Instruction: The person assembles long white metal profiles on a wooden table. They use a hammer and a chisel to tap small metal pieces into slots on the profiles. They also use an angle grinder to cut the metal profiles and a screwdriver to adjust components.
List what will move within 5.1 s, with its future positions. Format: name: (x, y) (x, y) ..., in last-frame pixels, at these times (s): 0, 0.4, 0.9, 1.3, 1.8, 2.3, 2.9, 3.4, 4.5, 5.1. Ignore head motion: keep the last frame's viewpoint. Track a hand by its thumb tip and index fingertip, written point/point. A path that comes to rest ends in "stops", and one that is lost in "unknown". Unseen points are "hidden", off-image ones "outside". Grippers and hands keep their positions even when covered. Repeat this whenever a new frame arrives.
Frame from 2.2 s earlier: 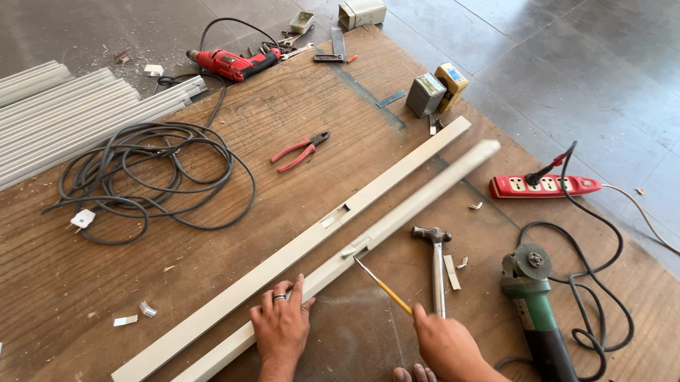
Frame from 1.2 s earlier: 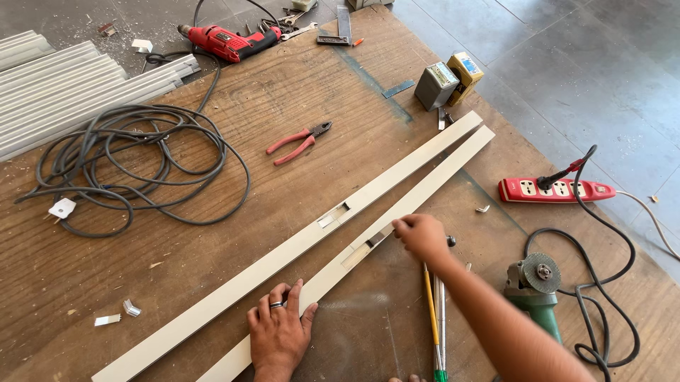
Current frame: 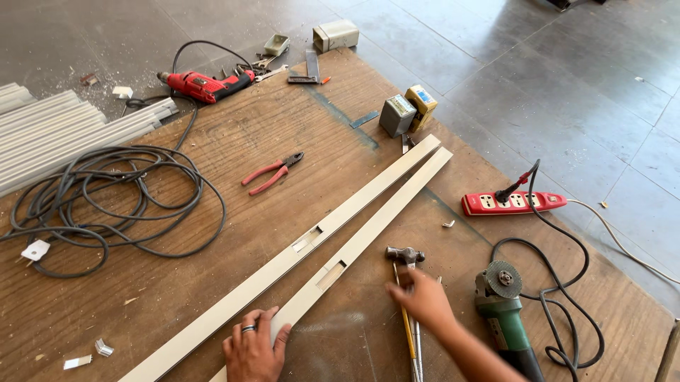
white slotted metal profile: (295, 251) (294, 254) (301, 259) (302, 262) (300, 263) (307, 262) (289, 263) (287, 263) (296, 254) (292, 256)
yellow screwdriver with green handle: (408, 329) (412, 334) (426, 305) (362, 234) (345, 225) (275, 202) (371, 309) (381, 350) stops
small white metal cutout strip: (305, 241) (305, 241) (305, 241) (305, 241) (305, 241) (314, 258) (298, 247) (299, 245) hidden (384, 135)
left hand: (287, 325)/(272, 307) (257, 302)/(238, 282) (254, 311)/(250, 288) (256, 310)/(252, 291) (253, 310)/(252, 291) (253, 307)/(255, 291) (253, 298)/(237, 284) (253, 294)/(236, 265) stops
right hand: (388, 287)/(398, 273) (410, 355)/(425, 336) (442, 316)/(440, 308) (383, 234)/(374, 224) (355, 227)/(372, 222) (292, 211)/(280, 198) (372, 311)/(374, 301) (297, 237)/(313, 231) (265, 279)/(270, 271) (341, 230)/(347, 226)

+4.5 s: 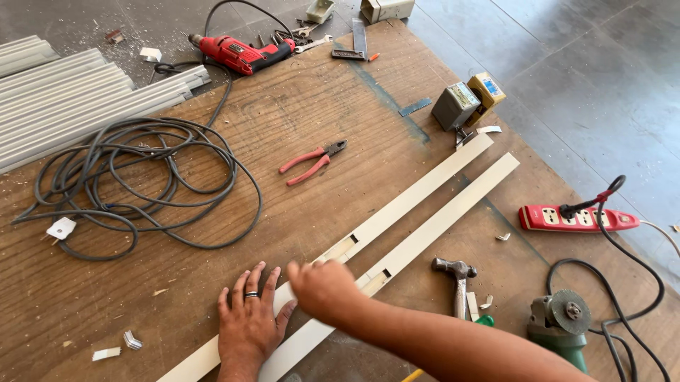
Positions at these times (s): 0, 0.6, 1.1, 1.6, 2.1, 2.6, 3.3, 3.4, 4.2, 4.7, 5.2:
white slotted metal profile: (363, 290) (363, 290) (354, 283) (354, 285) (353, 286) (360, 294) (343, 264) (345, 265) (340, 270) (342, 279) (344, 284)
white slotted metal profile: (333, 255) (333, 259) (344, 280) (347, 284) (347, 281) (349, 286) (336, 275) (337, 277) (337, 276) (341, 280) (344, 284)
left hand: (292, 303)/(275, 267) (295, 299)/(276, 266) (313, 340)/(291, 291) (308, 346)/(277, 298) (297, 317)/(278, 294) (304, 330)/(286, 304) (289, 309)/(282, 282) (293, 307)/(285, 279) (286, 319)/(279, 286) stops
right hand: (305, 286)/(311, 278) (391, 238)/(395, 232) outside/(416, 353) outside/(440, 374) (430, 378)/(429, 354) (403, 347)/(405, 332) (417, 351)/(419, 336) (419, 353)/(421, 338) (435, 375)/(432, 355) (432, 356)/(438, 348) (430, 354)/(438, 347)

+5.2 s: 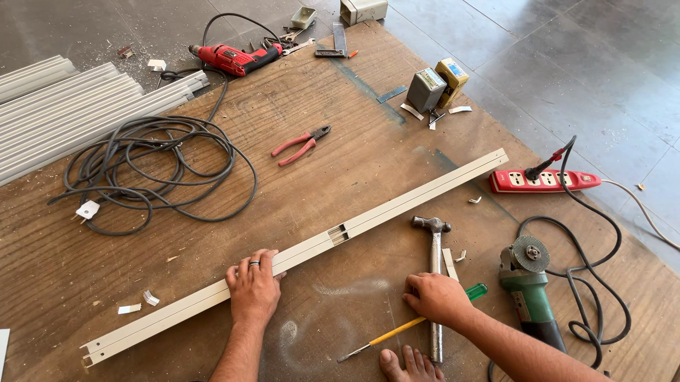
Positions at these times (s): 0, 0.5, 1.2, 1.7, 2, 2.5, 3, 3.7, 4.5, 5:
white slotted metal profile: (328, 243) (328, 243) (325, 246) outside outside outside outside outside outside hidden
white slotted metal profile: (324, 236) (324, 236) (319, 241) outside outside outside outside outside outside hidden
left hand: (280, 275)/(272, 252) (279, 275)/(270, 251) (281, 278)/(269, 252) outside outside outside outside outside outside outside
right hand: (407, 298)/(415, 294) (406, 299)/(414, 293) (401, 292)/(402, 284) (312, 239)/(267, 196) (170, 324)/(134, 280) (88, 369)/(21, 339) (240, 282)/(219, 249) outside outside (171, 351)/(152, 319)

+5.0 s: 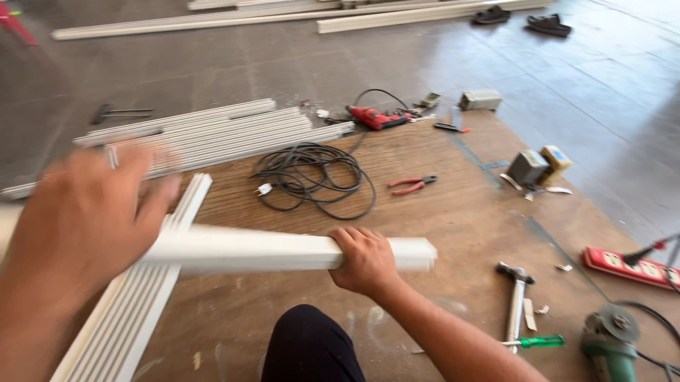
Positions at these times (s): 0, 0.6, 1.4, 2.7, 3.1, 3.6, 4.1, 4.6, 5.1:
pair of long white metal profiles: (212, 248) (411, 254) (408, 266) (401, 291) (409, 286) stops
left hand: (169, 188)/(168, 164) (427, 299)/(422, 299) (424, 294)/(417, 295) (407, 295)/(394, 299) (402, 305)/(392, 304) (397, 306)/(392, 305) stops
right hand: (335, 262)/(332, 236) (403, 320)/(414, 317) (453, 344)/(459, 324) (418, 333)/(434, 326) (425, 342)/(442, 330) (431, 325)/(426, 333) stops

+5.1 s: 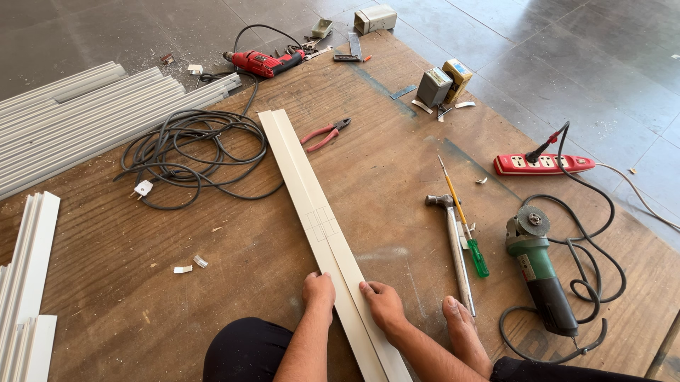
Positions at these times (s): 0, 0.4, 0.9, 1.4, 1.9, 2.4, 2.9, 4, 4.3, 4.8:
pair of long white metal profiles: (334, 253) (336, 252) (342, 257) (374, 229) (377, 237) (380, 237) (378, 233) (382, 216) stops
green and black angle grinder: (538, 267) (538, 267) (538, 267) (538, 267) (538, 267) (538, 267) (538, 267) (520, 255) (474, 232) (455, 229)
left hand: (325, 275)/(322, 273) (340, 258)/(343, 261) (346, 262)/(349, 276) (389, 268)/(374, 259) (397, 285)/(373, 259) (392, 276)/(373, 254) (400, 275)/(379, 237) (473, 296)/(446, 260) (486, 298)/(459, 265) (467, 284)/(460, 267)
right hand: (364, 284)/(360, 291) (349, 283)/(350, 277) (350, 311)/(352, 294) (382, 307)/(401, 274) (396, 292)/(400, 270) (394, 280)/(403, 277) (421, 345)/(420, 338) (498, 259)/(502, 266) (487, 223)/(462, 230) (465, 207)/(438, 229)

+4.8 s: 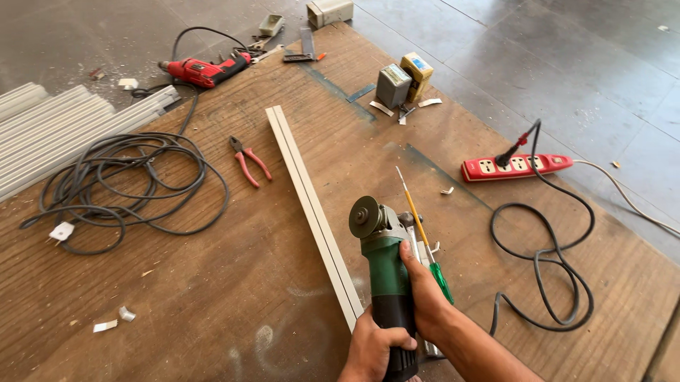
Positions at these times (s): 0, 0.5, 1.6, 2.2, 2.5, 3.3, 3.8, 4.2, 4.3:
green and black angle grinder: (389, 278) (383, 278) (380, 256) (380, 259) (372, 262) (364, 260) stops
left hand: (405, 338)/(403, 312) (401, 337)/(401, 316) (259, 263)/(258, 261) (246, 294)/(211, 258) (262, 307)/(217, 260) (265, 308)/(220, 262) (264, 309)/(220, 261) (262, 288)/(224, 264) (288, 274)/(278, 280)
right hand: (407, 242)/(381, 265) (379, 265)/(373, 277) (380, 252)/(387, 256) (380, 255)/(390, 261) (372, 260)/(382, 263) (363, 261)/(381, 262) (363, 262)/(380, 263) stops

